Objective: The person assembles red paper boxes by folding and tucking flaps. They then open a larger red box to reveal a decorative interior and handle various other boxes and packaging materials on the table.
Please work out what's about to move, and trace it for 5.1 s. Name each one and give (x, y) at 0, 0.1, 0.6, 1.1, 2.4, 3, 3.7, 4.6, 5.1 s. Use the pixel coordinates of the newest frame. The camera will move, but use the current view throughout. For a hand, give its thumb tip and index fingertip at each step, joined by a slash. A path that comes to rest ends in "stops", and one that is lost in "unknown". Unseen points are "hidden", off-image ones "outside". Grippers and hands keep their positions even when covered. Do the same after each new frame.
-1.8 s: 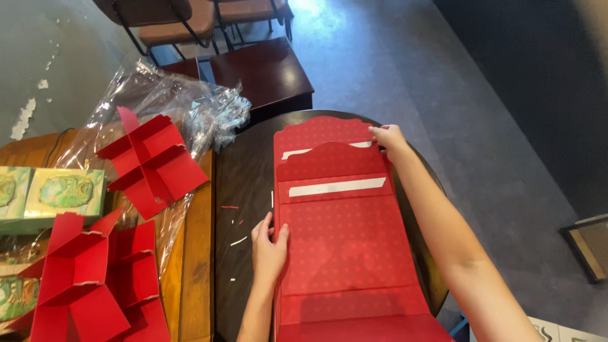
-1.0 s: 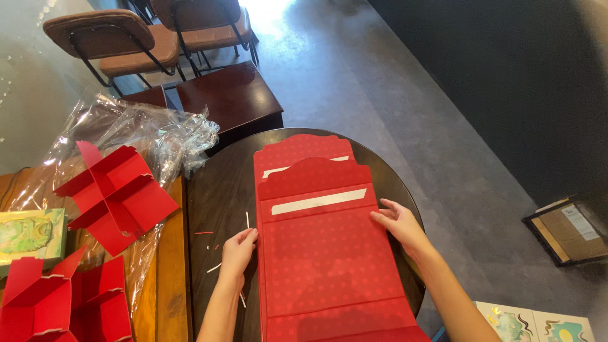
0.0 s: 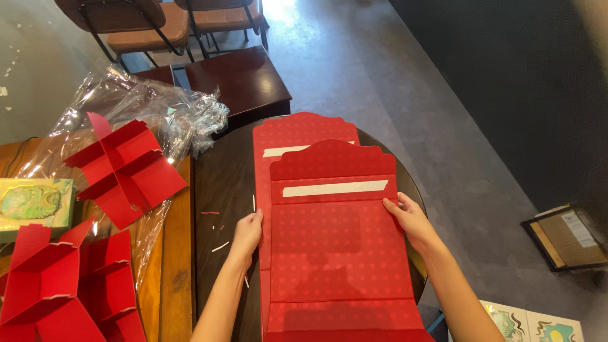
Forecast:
red folding box cover with white tape strip: (340, 261) (342, 258) (353, 260) (363, 285) (323, 201) stops
red folding box cover with white tape strip: (299, 138) (289, 138) (232, 220) (159, 242) (342, 211) (349, 241) (351, 264) (377, 262) (363, 279)
left hand: (260, 211)/(267, 221) (260, 212)/(268, 218) (175, 196)/(181, 211) (26, 219)/(40, 237) (278, 155)/(266, 127) (297, 254)/(299, 235) (291, 264)/(309, 244) (290, 234)/(302, 224) (288, 229)/(297, 221)
right hand: (385, 199)/(381, 195) (388, 196)/(383, 193) (414, 194)/(409, 185) (389, 201)/(388, 196) (395, 175)/(396, 135) (410, 242)/(403, 226) (402, 259)/(389, 238) (407, 231)/(389, 213) (403, 224)/(388, 210)

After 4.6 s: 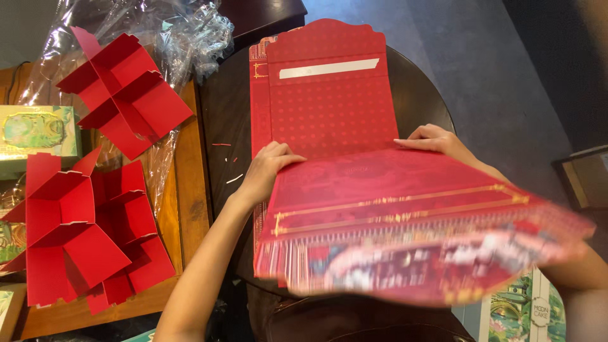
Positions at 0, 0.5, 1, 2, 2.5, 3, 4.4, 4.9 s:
red folding box cover with white tape strip: (380, 190) (366, 208) (364, 198) (351, 192) (354, 166) (332, 144) (354, 242) (357, 240)
left hand: (289, 168)/(301, 158) (287, 163)/(296, 155) (288, 162)/(316, 147) (283, 146)/(285, 137) (285, 133)/(288, 123) (276, 174)/(271, 157) (294, 182)/(292, 162) (287, 200)/(301, 185)
right hand: (411, 161)/(393, 143) (407, 155)/(392, 141) (400, 143)/(392, 128) (393, 131)/(391, 117) (399, 116)/(404, 85) (404, 172)/(393, 141) (403, 181)/(396, 160) (408, 179)/(399, 166)

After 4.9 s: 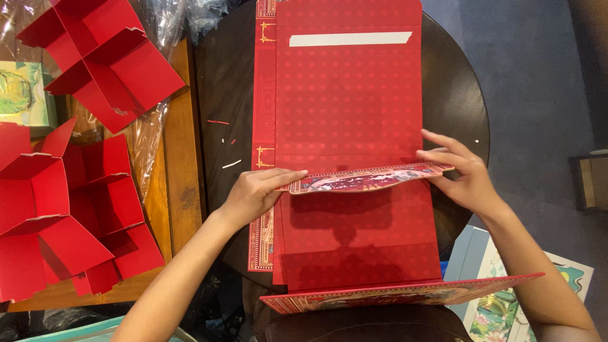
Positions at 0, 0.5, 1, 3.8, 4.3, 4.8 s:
red folding box cover with white tape strip: (350, 119) (350, 119) (350, 119) (488, 154) (351, 148) (364, 255)
red folding box cover with white tape strip: (361, 237) (359, 252) (359, 253) (321, 77) (327, 88) (335, 100)
left hand: (286, 185)/(305, 171) (289, 211)/(320, 209) (291, 218)/(321, 211) (230, 101)/(244, 81) (275, 161)/(274, 132) (264, 176)/(264, 172)
right hand: (426, 172)/(420, 157) (416, 205)/(408, 190) (425, 209)/(405, 201) outside (429, 110)/(431, 81) (419, 186)/(413, 170)

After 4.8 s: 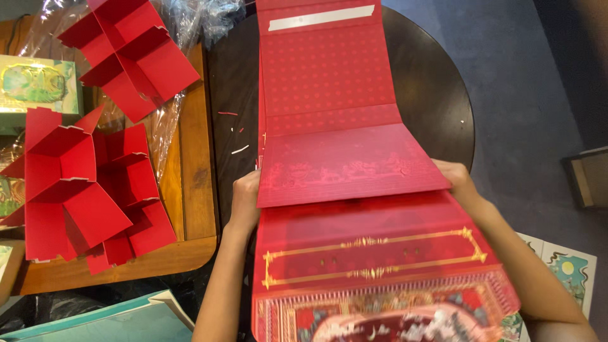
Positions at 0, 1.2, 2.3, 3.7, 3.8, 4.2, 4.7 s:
red folding box cover with white tape strip: (366, 228) (369, 235) (336, 174) (345, 131) (337, 120) (319, 96) (335, 121)
left hand: (273, 183)/(274, 179) (269, 191)/(276, 179) (253, 132)/(278, 99) outside outside outside (193, 18)/(187, 15)
right hand: (420, 186)/(414, 171) (418, 199)/(409, 169) (440, 117)/(438, 63) (427, 120)/(416, 109) (420, 120)/(408, 117) (435, 180)/(417, 195) (389, 193)/(388, 209)

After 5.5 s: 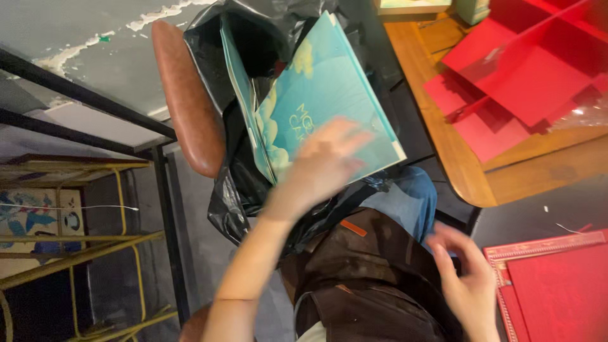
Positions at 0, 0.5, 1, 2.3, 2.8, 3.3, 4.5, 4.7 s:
teal mooncake paper bag: (328, 105) (270, 67) (234, 90) (322, 113) stops
yellow plastic bag with red contents: hidden (300, 124) (294, 128) hidden hidden (304, 193) stops
left hand: (357, 166)/(364, 135) (282, 141)/(284, 145) (238, 153)/(247, 159) (424, 312)/(439, 328) outside (462, 221)/(484, 202) outside outside
right hand: (437, 249)/(445, 230) (381, 212)/(396, 185) (317, 171)/(323, 155) (366, 272)/(375, 260) outside outside (444, 322)/(456, 310) (437, 315)/(451, 303)

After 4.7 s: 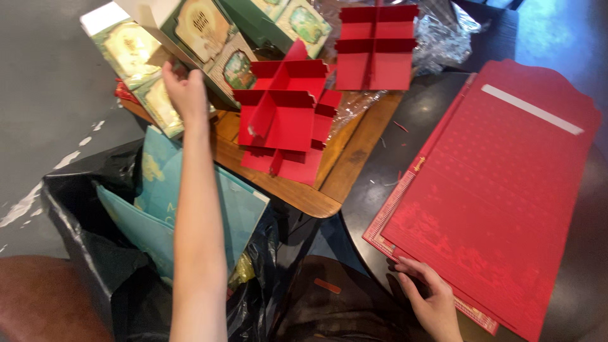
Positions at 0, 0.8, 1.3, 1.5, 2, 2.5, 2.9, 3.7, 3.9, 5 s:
stacked small boxes with yellow and green labels: (211, 46) (128, 12) (226, 34) (204, 47) stops
stacked small boxes with two yellow labels: (143, 76) (143, 76) (143, 76) (143, 76) (125, 87) (105, 91) (164, 77) (148, 88) stops
stacked small mint-green boxes: (285, 19) (285, 19) (285, 19) (285, 19) (285, 19) (285, 19) (285, 19) (270, 22) (284, 3) outside
left hand: (195, 67)/(168, 55) outside/(82, 5) (238, 63)/(202, 49) (189, 76)/(151, 64) (140, 111)/(120, 109) (125, 116)/(91, 117) (177, 108)/(142, 106) (256, 167)/(217, 143) (255, 164)/(216, 140) (252, 166)/(223, 145)
right hand: (401, 277)/(402, 259) (397, 265)/(398, 248) (395, 258)/(395, 245) (398, 257)/(399, 245) (399, 256)/(400, 243) (399, 255)/(399, 242) (394, 260)/(394, 248) (272, 49)/outside (280, 23)/outside outside

